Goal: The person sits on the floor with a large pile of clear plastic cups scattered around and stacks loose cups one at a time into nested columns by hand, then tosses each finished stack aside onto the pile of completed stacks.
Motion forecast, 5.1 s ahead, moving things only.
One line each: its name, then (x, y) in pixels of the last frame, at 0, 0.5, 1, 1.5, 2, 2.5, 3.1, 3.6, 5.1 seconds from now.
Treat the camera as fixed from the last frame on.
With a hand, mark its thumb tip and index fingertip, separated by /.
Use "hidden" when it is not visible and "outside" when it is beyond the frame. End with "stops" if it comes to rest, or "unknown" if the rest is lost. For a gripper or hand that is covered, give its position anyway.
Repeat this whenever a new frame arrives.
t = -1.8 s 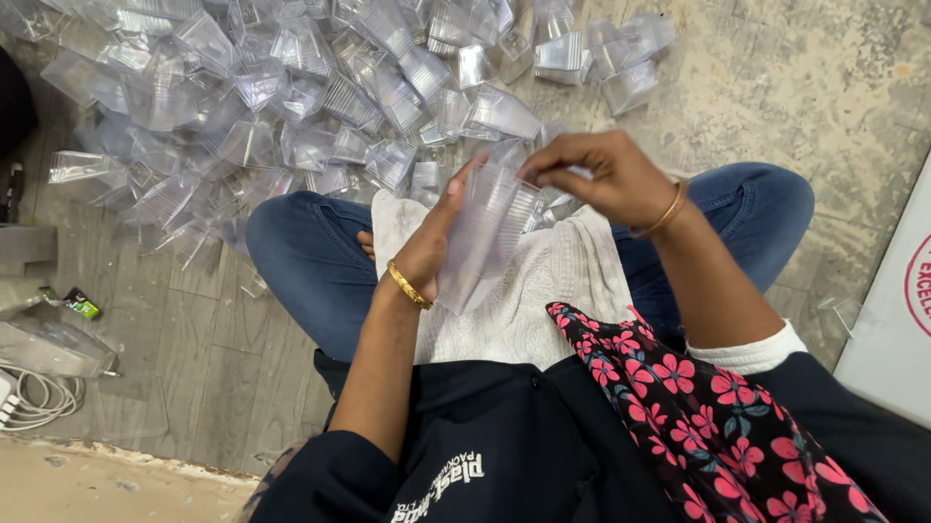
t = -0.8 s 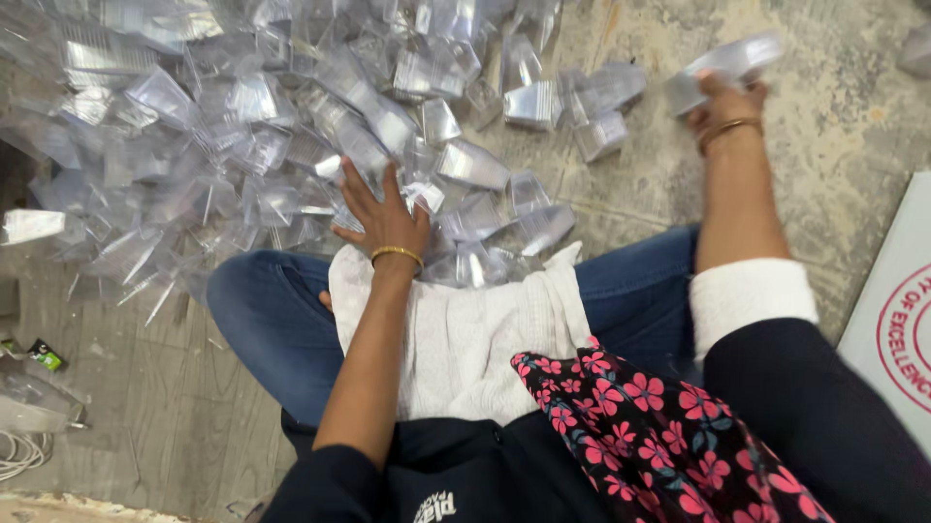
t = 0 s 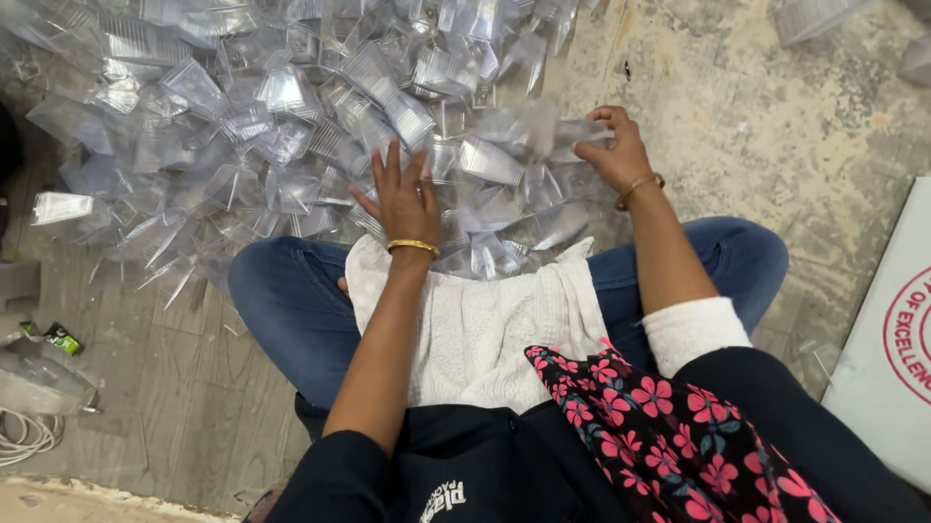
stack of clear plastic cups: hidden (419, 182) (466, 207) (483, 223) (468, 207) (469, 212) (458, 222) (449, 223) (436, 230)
clear ribbed plastic cup: (579, 139) (558, 185) (543, 194) (570, 179) stops
left hand: (428, 178)/(425, 151) (407, 188)/(389, 139) (449, 197)/(452, 177) (482, 219)/(492, 196) (472, 205)/(474, 185) (475, 212)/(469, 187) (447, 213)/(455, 192) (434, 202)/(432, 175) (413, 186)/(432, 184)
right hand: (576, 142)/(591, 110) (584, 166)/(582, 154) (564, 175)/(559, 166) (511, 207)/(496, 185) (497, 233)/(500, 195) (504, 230)/(507, 200) (492, 199)/(484, 186) (466, 164)/(464, 156) (483, 117)/(473, 111)

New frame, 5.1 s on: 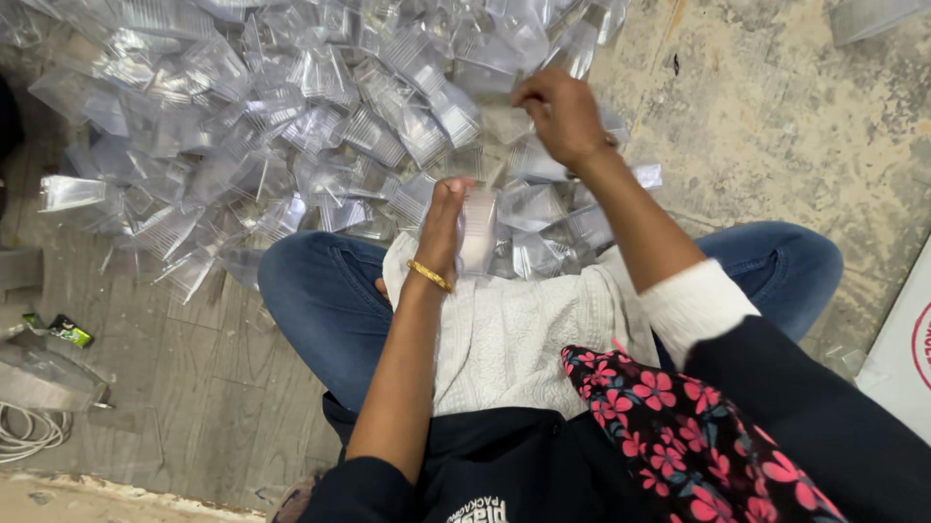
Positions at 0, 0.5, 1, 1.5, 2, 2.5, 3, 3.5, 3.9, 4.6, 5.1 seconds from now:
stack of clear plastic cups: (476, 230) (483, 230) (484, 234) (502, 222) (482, 227) (482, 227) (502, 230) (497, 235) (550, 246) (562, 262) (518, 269)
clear ribbed plastic cup: hidden hidden (555, 124) (517, 184) hidden hidden hidden hidden hidden hidden hidden
left hand: (456, 183)/(471, 179) (459, 179)/(476, 169) (465, 183)/(480, 189) (491, 191)/(487, 157) (451, 172)/(479, 175) (452, 171)/(478, 173) (483, 184)/(503, 162) (465, 175)/(501, 172) (491, 182)/(525, 160) (497, 204)/(494, 157) (489, 210)/(529, 187)
right hand: (528, 109)/(517, 102) (523, 131)/(523, 119) (565, 136)/(581, 117) (533, 173)/(525, 163) (538, 182)/(512, 166) (581, 53)/(581, 27) (533, 152)/(523, 146) (559, 208)/(514, 168) (554, 265)/(583, 181) (574, 295)/(579, 233) (549, 339)/(575, 239)

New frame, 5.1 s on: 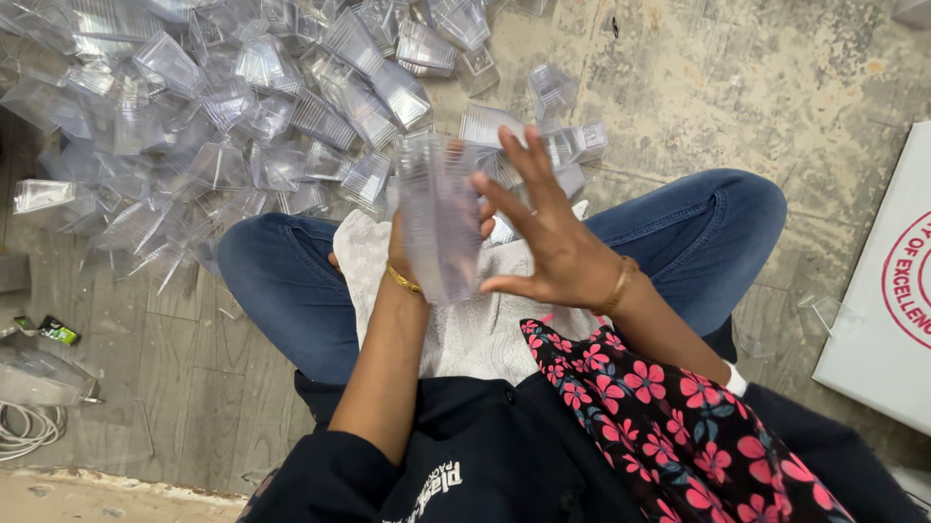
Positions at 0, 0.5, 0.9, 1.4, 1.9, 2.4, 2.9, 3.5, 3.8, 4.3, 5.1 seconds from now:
stack of clear plastic cups: (438, 218) (684, 39) outside (784, 5) stops
stack of clear plastic cups: hidden hidden hidden (428, 171) (403, 186) (418, 180) (426, 183) (432, 183) (449, 196) (427, 189) (454, 198)
left hand: (421, 173)/(458, 148) (418, 159)/(415, 138) (467, 201)/(454, 145) (416, 147)/(415, 118) (369, 149)/(383, 142) (402, 145)/(405, 143) (426, 147)/(427, 145) (428, 143)/(431, 138) (443, 164)/(455, 153) (418, 151)/(430, 149) (454, 175)/(454, 149)
right hand: (476, 284)/(474, 177) (740, 54)/(672, 58) outside (547, 197)/(551, 160) (483, 235)/(468, 187) (483, 170)/(482, 131) (533, 221)/(528, 218) (550, 202)/(543, 196) (495, 193)/(482, 182) (464, 157)/(470, 144) (491, 166)/(506, 151)

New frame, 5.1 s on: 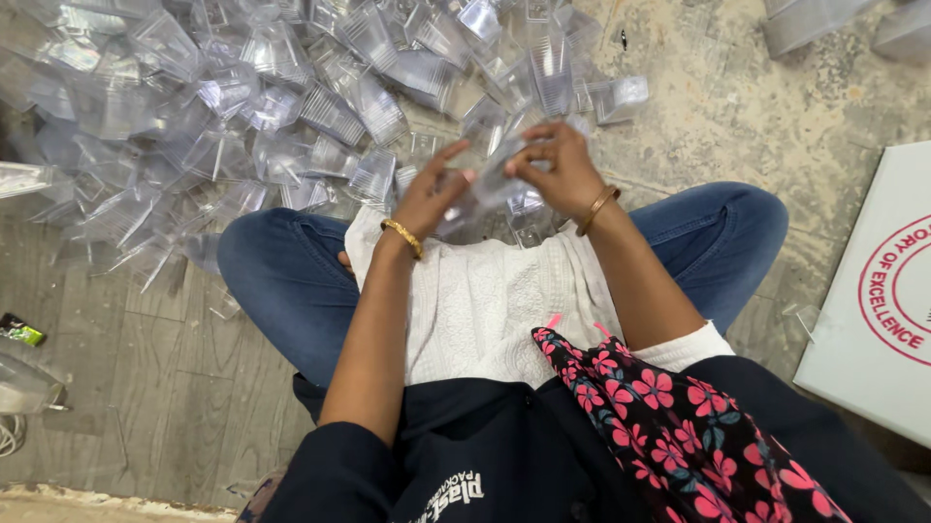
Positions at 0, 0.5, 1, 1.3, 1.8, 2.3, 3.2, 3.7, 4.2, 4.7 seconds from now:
stack of clear plastic cups: (468, 200) (436, 176) (470, 196) (417, 167) (460, 203) (465, 196) (466, 224) (467, 223) (484, 243) (469, 200)
clear ribbed plastic cup: hidden hidden (526, 194) (526, 194) (526, 194) (520, 187) (520, 177) (520, 179) (504, 231) hidden
left hand: (472, 177)/(469, 150) (414, 144)/(424, 139) (464, 165)/(467, 139) (382, 135)/(394, 124) (457, 159)/(457, 137) (451, 145)/(463, 153) (480, 187)/(491, 153) (477, 183)/(489, 156) (497, 206)/(495, 154) (449, 149)/(474, 145)
right hand: (508, 169)/(522, 155) (462, 137)/(469, 117) (482, 151)/(478, 146) (454, 206)/(465, 186) (515, 120)/(513, 114) (500, 203)/(548, 171) (524, 209)/(532, 148) (534, 210)/(539, 152) (504, 253)/(495, 178) (582, 138)/(578, 124)

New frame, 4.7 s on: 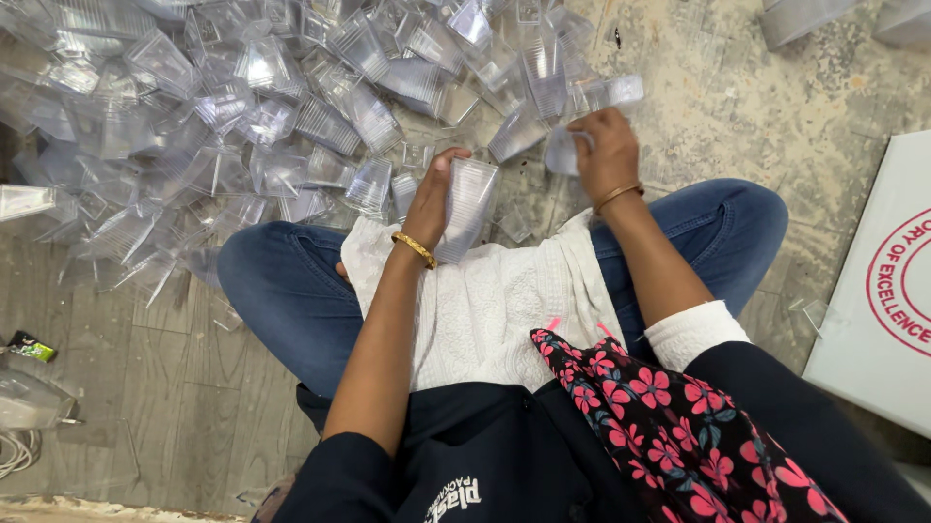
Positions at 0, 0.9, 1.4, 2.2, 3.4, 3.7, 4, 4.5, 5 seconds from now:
stack of clear plastic cups: (465, 206) (475, 221) (476, 218) (480, 145) (636, 54) (789, 20) outside outside outside
clear ribbed plastic cup: (567, 151) (576, 148) (588, 132) (521, 115) hidden hidden hidden hidden hidden
left hand: (443, 157)/(469, 152) (478, 186)/(495, 182) (500, 186)/(503, 168) (459, 143)/(446, 86) (444, 140)/(418, 111) (368, 167)/(332, 146) (393, 130)/(357, 90) outside (425, 99)/(415, 52)
right hand: (578, 139)/(573, 126) (592, 136)/(590, 129) (613, 120)/(610, 112) (507, 231)/(538, 156) (670, 60)/(692, 21) outside outside outside (524, 88)/(527, 21)

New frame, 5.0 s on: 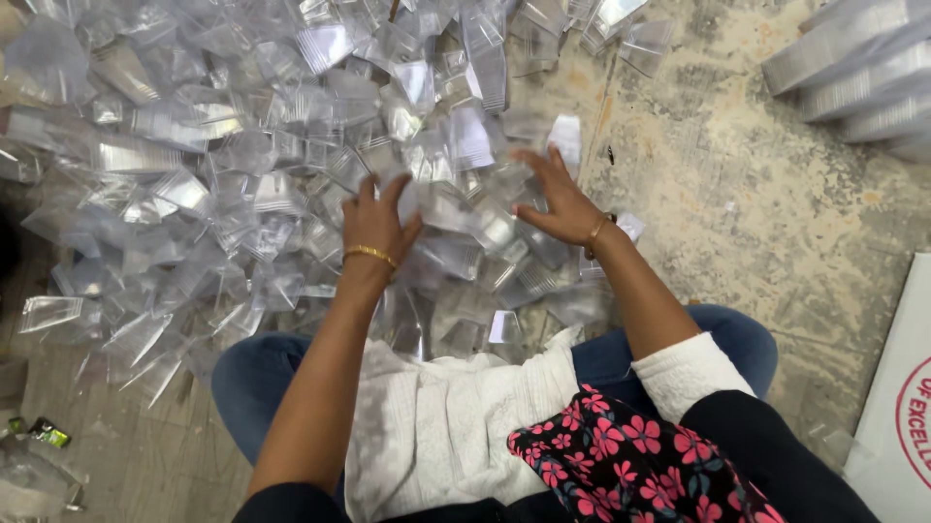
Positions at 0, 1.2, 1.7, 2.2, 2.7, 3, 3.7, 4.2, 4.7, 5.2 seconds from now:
stack of clear plastic cups: hidden (477, 331) (436, 369) (395, 449) (329, 511) (330, 481) (332, 506) (296, 453) (292, 487) (298, 492)
left hand: (417, 217)/(408, 177) (473, 367)/(444, 298) (437, 377)/(420, 331) (417, 495)/(393, 404) outside/(317, 463) (353, 507)/(319, 439) (323, 513)/(347, 438) (308, 492)/(282, 399) (254, 487)/(309, 415) (292, 494)/(299, 426)
right hand: (511, 209)/(515, 148) (506, 313)/(489, 295) (491, 396)/(470, 366) (441, 453)/(429, 411) (387, 521)/(352, 470) (388, 499)/(352, 442) (394, 479)/(369, 476) (359, 442)/(338, 427) (360, 468)/(340, 458) (337, 490)/(306, 452)

